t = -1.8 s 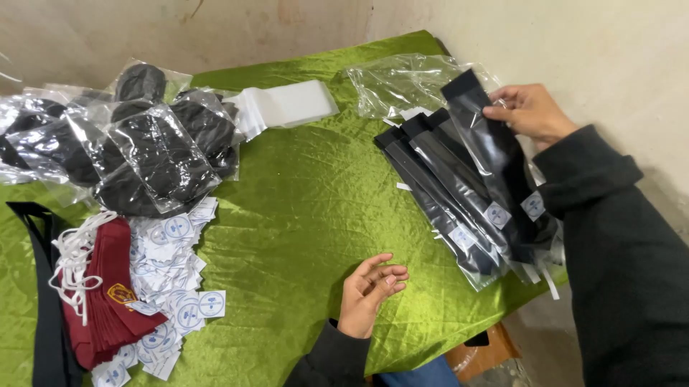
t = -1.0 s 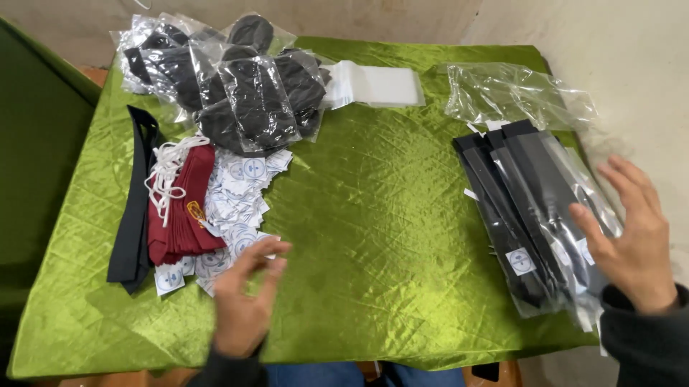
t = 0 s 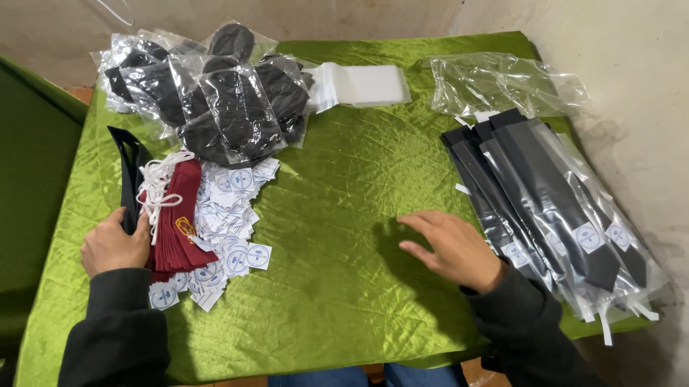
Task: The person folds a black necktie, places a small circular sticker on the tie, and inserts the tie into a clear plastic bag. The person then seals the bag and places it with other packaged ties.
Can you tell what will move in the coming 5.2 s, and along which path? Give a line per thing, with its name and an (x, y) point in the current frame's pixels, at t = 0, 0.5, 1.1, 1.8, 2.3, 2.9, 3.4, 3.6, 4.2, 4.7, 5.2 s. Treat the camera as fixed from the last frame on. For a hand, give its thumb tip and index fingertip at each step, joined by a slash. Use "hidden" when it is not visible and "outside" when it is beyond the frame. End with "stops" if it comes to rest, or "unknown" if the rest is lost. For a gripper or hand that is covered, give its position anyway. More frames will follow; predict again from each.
black necktie: (131, 204) (126, 202) (88, 201) (363, 220) (282, 202) (286, 196) (321, 213) (324, 211) (330, 214) (336, 219) (370, 233)
long clear plastic bag: hidden hidden hidden hidden hidden (345, 134) (358, 212) (358, 221) stops
long clear plastic bag: hidden hidden hidden hidden hidden (354, 140) (373, 171) (373, 171) (369, 139) (365, 105) (364, 106)
left hand: (146, 214)/(122, 210) (119, 226)/(121, 212) (75, 189)/(65, 242) (384, 210)/(377, 207) (279, 178)/(285, 188) (286, 180)/(292, 180) (306, 184)/(324, 174) (316, 186)/(333, 181) (322, 185)/(341, 193) (324, 191)/(331, 193) (379, 217)/(356, 174)
right hand: (403, 249)/(399, 220) (384, 177)/(381, 174) (383, 177)/(379, 174) (388, 169)/(372, 190) (386, 108)/(390, 89) (380, 168)/(392, 171) (366, 286)/(375, 284) (393, 212)/(400, 203) (412, 145)/(418, 146) (418, 71)/(422, 52) (376, 196)/(375, 196)

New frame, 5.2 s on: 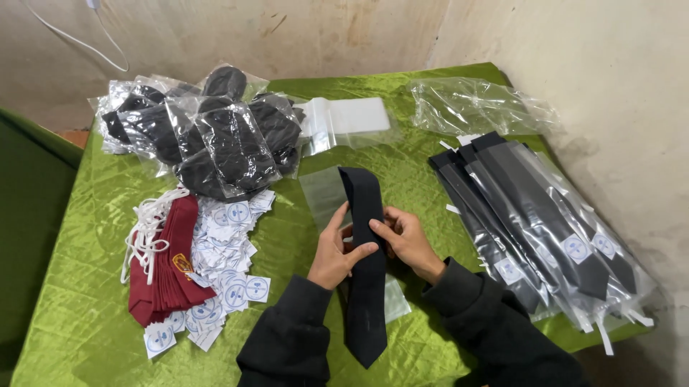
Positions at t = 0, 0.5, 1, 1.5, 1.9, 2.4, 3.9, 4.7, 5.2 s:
black necktie: (367, 258) (358, 231) (365, 243) (336, 233) (344, 215) (378, 261) (378, 285) stops
left hand: (375, 242)/(350, 201) (354, 223)/(333, 189) (372, 234)/(374, 219) (334, 210)/(343, 213) (346, 224)/(320, 198) (364, 245)/(367, 217) (389, 264)/(386, 271) (388, 269)/(380, 274) (396, 269)/(389, 271)
right hand: (370, 221)/(369, 222) (366, 246)/(358, 215) (382, 239)/(361, 237) (376, 249)/(364, 242) (379, 239)/(373, 236) (401, 225)/(383, 233) (371, 225)/(375, 231) (369, 252)/(370, 218) (364, 237)/(365, 217)

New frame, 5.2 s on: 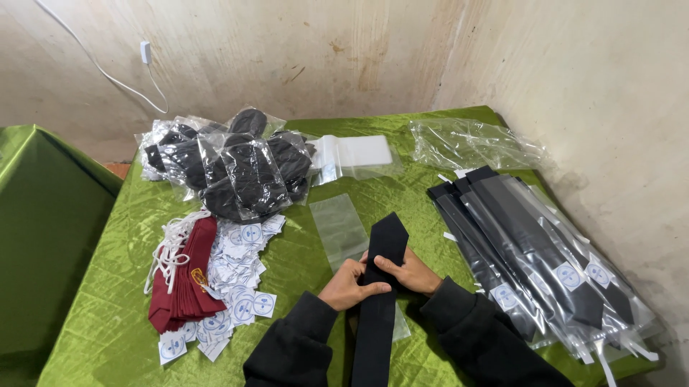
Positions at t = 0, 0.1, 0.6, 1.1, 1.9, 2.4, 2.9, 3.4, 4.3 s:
black necktie: (377, 301) (374, 296) (372, 289) (375, 284) (374, 284) (375, 287) (375, 289) (373, 282) (378, 275)
left hand: (393, 285)/(387, 287) (388, 277)/(379, 285) (381, 256)/(377, 276) (386, 272)/(382, 273) (388, 281)/(391, 272) (390, 279)/(385, 285) (387, 281)/(382, 288) (388, 268)/(387, 274) (379, 262)/(358, 281)
right hand: (365, 256)/(367, 239) (381, 251)/(380, 269) (375, 251)/(371, 247) (380, 244)/(394, 263) (372, 263)/(363, 254) (383, 249)/(372, 240) (390, 239)/(380, 235) (381, 236)/(377, 242) (391, 237)/(386, 254)

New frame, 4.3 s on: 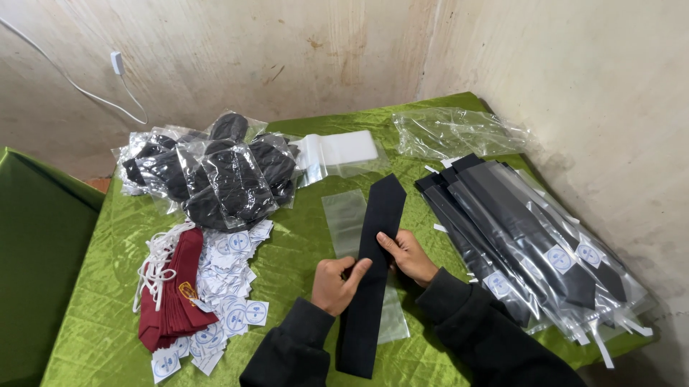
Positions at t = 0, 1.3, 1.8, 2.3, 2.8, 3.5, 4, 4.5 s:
black necktie: (370, 274) (339, 243) (335, 247) (342, 247) (345, 249) (328, 248) (310, 273) (314, 278)
left hand: (370, 262)/(351, 283) (335, 243)/(297, 219) (295, 239)/(305, 219) (303, 245)/(311, 218) (265, 248)/(284, 225) (199, 263)/(161, 273) (376, 259)/(354, 226) (350, 266)/(351, 248)
right hand: (381, 235)/(378, 252) (393, 240)/(376, 237) (378, 255)/(365, 229) (360, 264)/(357, 228) (421, 220)/(409, 214) (412, 207)/(421, 185) (376, 234)/(372, 215) (417, 201)/(406, 182)

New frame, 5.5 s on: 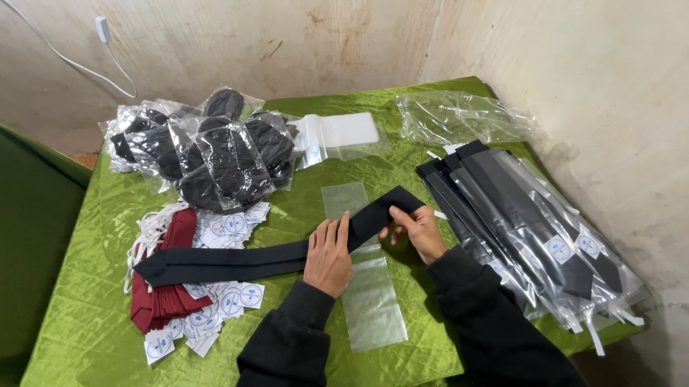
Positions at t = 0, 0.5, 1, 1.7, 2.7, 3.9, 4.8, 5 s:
black necktie: (301, 256) (314, 251) (323, 246) (368, 232) (387, 222) stops
left hand: (345, 253)/(346, 215) (346, 250)/(346, 228) (364, 257)/(368, 228) (387, 265)/(371, 229) (256, 254)/(239, 241) (277, 253)/(275, 238) (325, 271)/(321, 250) (331, 272)/(319, 250)
right hand: (391, 212)/(384, 207) (413, 202)/(403, 200) (406, 202)/(407, 195) (446, 194)/(471, 168) (486, 176)/(463, 164) (476, 172)/(469, 155) (471, 173)/(463, 159) (461, 177)/(469, 154)

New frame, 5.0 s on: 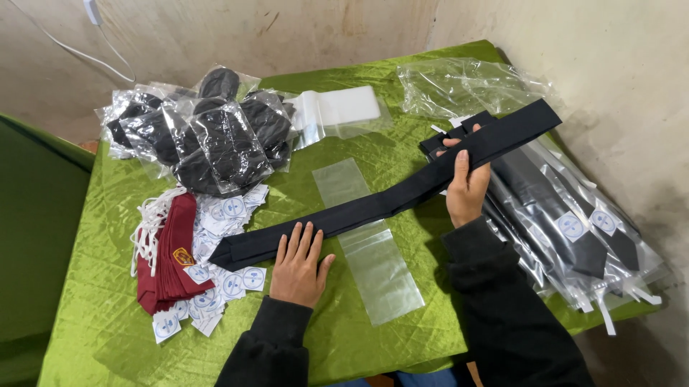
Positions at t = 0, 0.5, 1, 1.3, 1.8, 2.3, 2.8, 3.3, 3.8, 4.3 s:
black necktie: (388, 200) (318, 224) (300, 233) (294, 234) (304, 230) (295, 234) (291, 237) (210, 232) (334, 215) (329, 211)
left hand: (332, 254)/(320, 232) (329, 253)/(322, 241) (331, 253)/(340, 228) (294, 260)/(287, 242) (317, 252)/(309, 232) (330, 231)/(320, 211) (321, 217)/(325, 199) (210, 243)/(207, 216) (314, 194)/(306, 177) (328, 200)/(309, 176)
right hand: (465, 153)/(475, 128) (349, 225)/(348, 213) (348, 237)/(337, 233) (349, 231)/(336, 227) (377, 205)/(376, 181) (378, 205)/(368, 182) (377, 206)/(374, 213) (377, 209)/(361, 204) (363, 232)/(366, 234) (356, 266)/(362, 265)

